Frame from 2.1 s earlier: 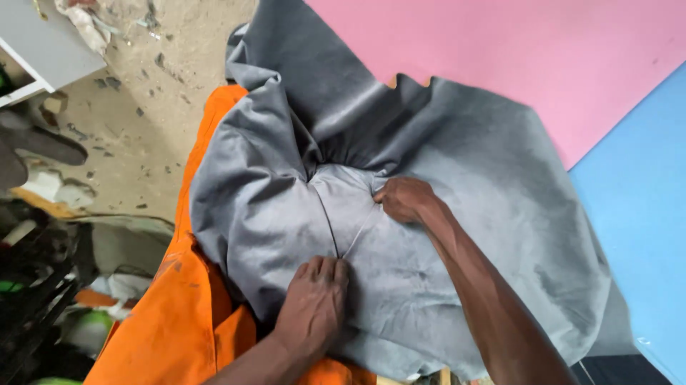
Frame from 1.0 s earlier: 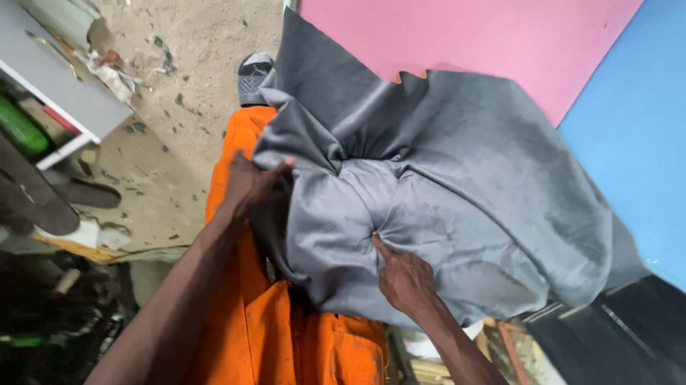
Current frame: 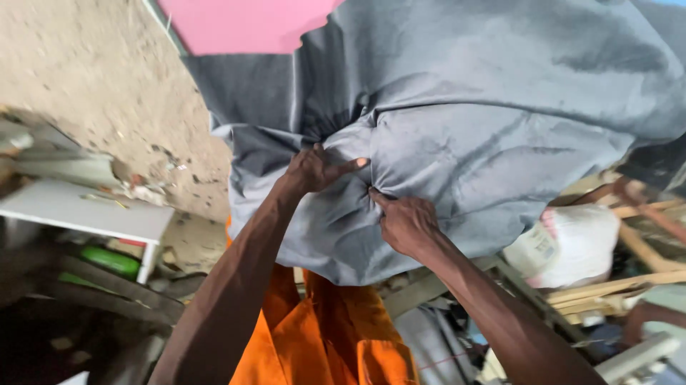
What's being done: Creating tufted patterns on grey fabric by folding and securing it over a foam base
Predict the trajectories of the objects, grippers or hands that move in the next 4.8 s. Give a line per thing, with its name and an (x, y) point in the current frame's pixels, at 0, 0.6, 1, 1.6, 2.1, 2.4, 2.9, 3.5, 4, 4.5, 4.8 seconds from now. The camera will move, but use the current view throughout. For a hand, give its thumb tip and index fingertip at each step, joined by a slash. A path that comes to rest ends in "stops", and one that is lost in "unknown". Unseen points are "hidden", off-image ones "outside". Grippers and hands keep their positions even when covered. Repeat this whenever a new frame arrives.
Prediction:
grey velvet fabric: (439, 134) (460, 132) (468, 122) (453, 111) (455, 142) (453, 139) (462, 133) (452, 119) (414, 106) (393, 106) (386, 105)
left hand: (350, 156)/(313, 138) (343, 189)/(325, 160) (368, 199)/(358, 198) (414, 223)/(369, 184) (412, 215)/(364, 171) (401, 209)/(365, 175) (427, 215)/(372, 183) (400, 211)/(370, 187) (388, 234)/(388, 197) (406, 204)/(399, 195) (360, 132)/(345, 138)
right hand: (384, 221)/(370, 196) (377, 214)/(369, 209) (476, 239)/(455, 219) (494, 200)/(487, 188) (613, 216)/(620, 235) (587, 217)/(590, 224) (575, 35)/outside outside (449, 185)/(420, 156) (435, 172)/(436, 167) (407, 107)/(396, 100)

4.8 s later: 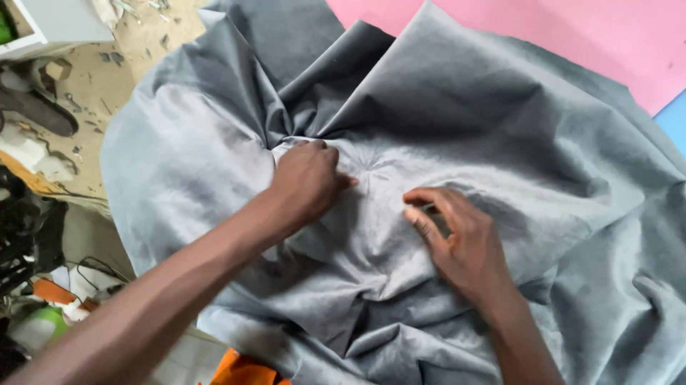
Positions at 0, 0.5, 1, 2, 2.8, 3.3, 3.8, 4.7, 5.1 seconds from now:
grey velvet fabric: (391, 187) (388, 184) (373, 177) (377, 177) (407, 192) (410, 198) (424, 193) (436, 189) (443, 196)
left hand: (345, 180)/(327, 170) (340, 143)/(338, 156) (311, 164)/(302, 154) (327, 122)/(319, 137) (310, 155)/(289, 147) (443, 261)/(442, 231) (460, 246)/(441, 215) (449, 231)/(442, 227) (456, 226)/(437, 219)
right hand: (406, 214)/(404, 196) (372, 195)/(359, 186) (354, 184)/(344, 177) (342, 189)/(346, 188) (430, 219)/(420, 195) (521, 263)/(520, 263) (538, 304)/(544, 319) (482, 221)/(469, 208) (477, 234)/(470, 216)

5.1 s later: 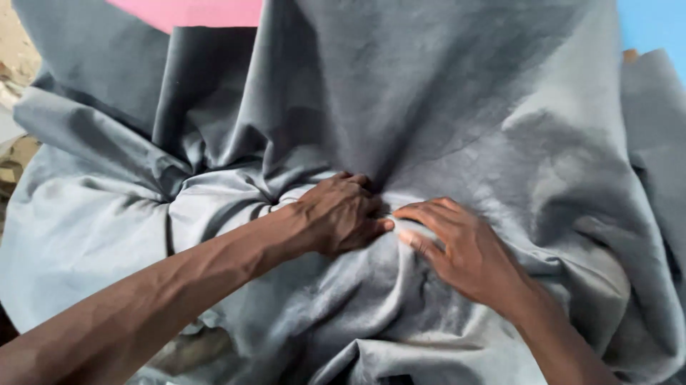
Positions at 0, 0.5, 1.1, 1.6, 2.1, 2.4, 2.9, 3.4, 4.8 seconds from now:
grey velvet fabric: (359, 192) (363, 202) (336, 199) (332, 202) (352, 199) (344, 196) (339, 202) (339, 205) (340, 200)
left hand: (385, 221)/(372, 214) (366, 213)/(367, 214) (347, 252)/(332, 243) (302, 301)/(306, 296) (337, 174)/(339, 182) (322, 182)/(314, 178) (350, 302)/(318, 262) (326, 247)/(317, 253) (316, 342)/(300, 312)
right hand: (401, 228)/(393, 207) (369, 241)/(371, 235) (382, 202)/(367, 188) (366, 204)/(369, 197) (383, 200)/(362, 197) (388, 208)/(365, 207) (394, 204)/(364, 213) (394, 205)/(359, 208) (390, 209)/(367, 207)

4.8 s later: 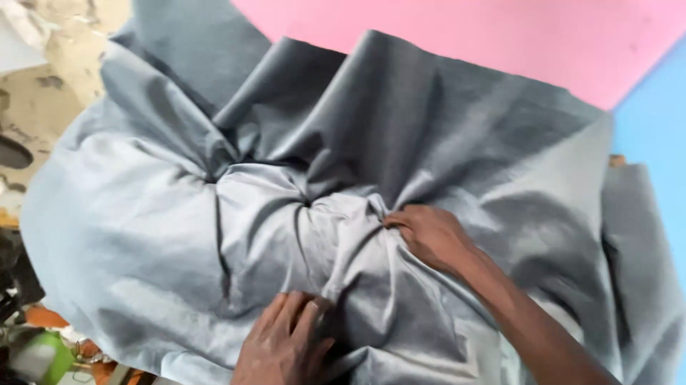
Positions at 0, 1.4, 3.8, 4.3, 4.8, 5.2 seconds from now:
grey velvet fabric: (370, 214) (376, 211) (327, 205) (320, 212) (351, 268) (427, 286)
left hand: (331, 337)/(325, 307) (395, 254)/(415, 217) (82, 177)/(104, 166) (70, 171)/(106, 179) (126, 289)/(122, 282) (365, 333)/(356, 315)
right hand: (405, 231)/(383, 225) (405, 225)/(398, 229) unknown

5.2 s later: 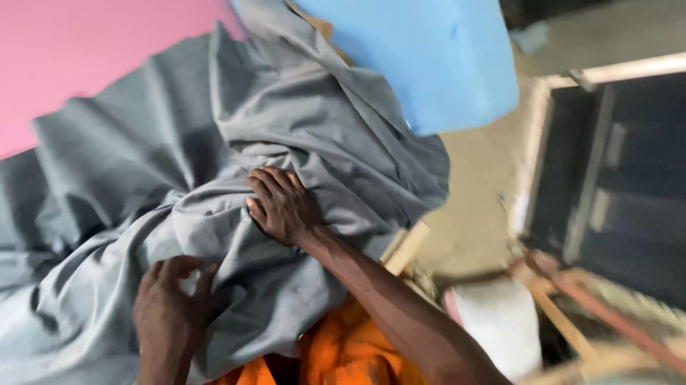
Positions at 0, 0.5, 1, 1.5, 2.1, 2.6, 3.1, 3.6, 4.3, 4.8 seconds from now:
grey velvet fabric: (214, 203) (217, 212) (192, 210) (175, 171) (188, 184) (191, 186) (176, 191) (169, 191) (210, 179) (201, 159)
left hand: (210, 273)/(198, 266) (219, 249)/(199, 256) (213, 251)/(202, 259) (160, 185)/(161, 193) (233, 172)/(241, 173) (293, 172)/(276, 171) (251, 209)/(231, 188) (227, 203)/(242, 205) (260, 167)/(264, 165) (244, 158)/(259, 161)
right hand: (248, 200)/(246, 181) (319, 185)/(316, 172) (311, 188)/(312, 172) (285, 142)/(290, 124) (302, 108)/(289, 101) (257, 103)/(257, 86) (263, 162)/(260, 154) (199, 188)/(183, 193) (299, 122)/(314, 109) (254, 120)/(259, 110)

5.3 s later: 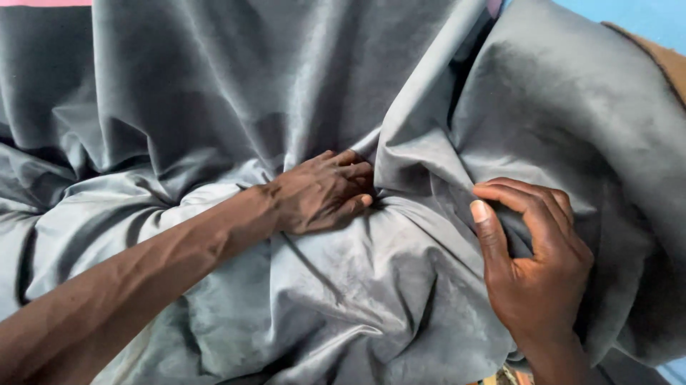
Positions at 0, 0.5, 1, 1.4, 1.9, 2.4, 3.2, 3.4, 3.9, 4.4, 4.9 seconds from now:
grey velvet fabric: (305, 192) (289, 198) (295, 198) (302, 200) (300, 200) (282, 200) (306, 188) (303, 190) (302, 186) (291, 193) (296, 201)
left hand: (371, 201)/(364, 197) (330, 206)/(329, 208) (362, 182)/(360, 186) (348, 159)/(348, 166) (321, 146)/(325, 154) (357, 332)/(357, 311) (340, 198)/(328, 199) (338, 197)/(318, 192) (342, 171)/(321, 172) (389, 315)/(378, 278) (404, 338)/(392, 323)
right hand: (482, 203)/(479, 194) (393, 237)/(378, 213) (401, 232)/(391, 211) (376, 216)/(366, 191) (352, 216)/(368, 209) (382, 220)/(370, 199) (398, 232)/(386, 206) (379, 234)/(365, 202) (361, 225)/(370, 216) (381, 214)/(366, 209) (374, 224)/(369, 214)

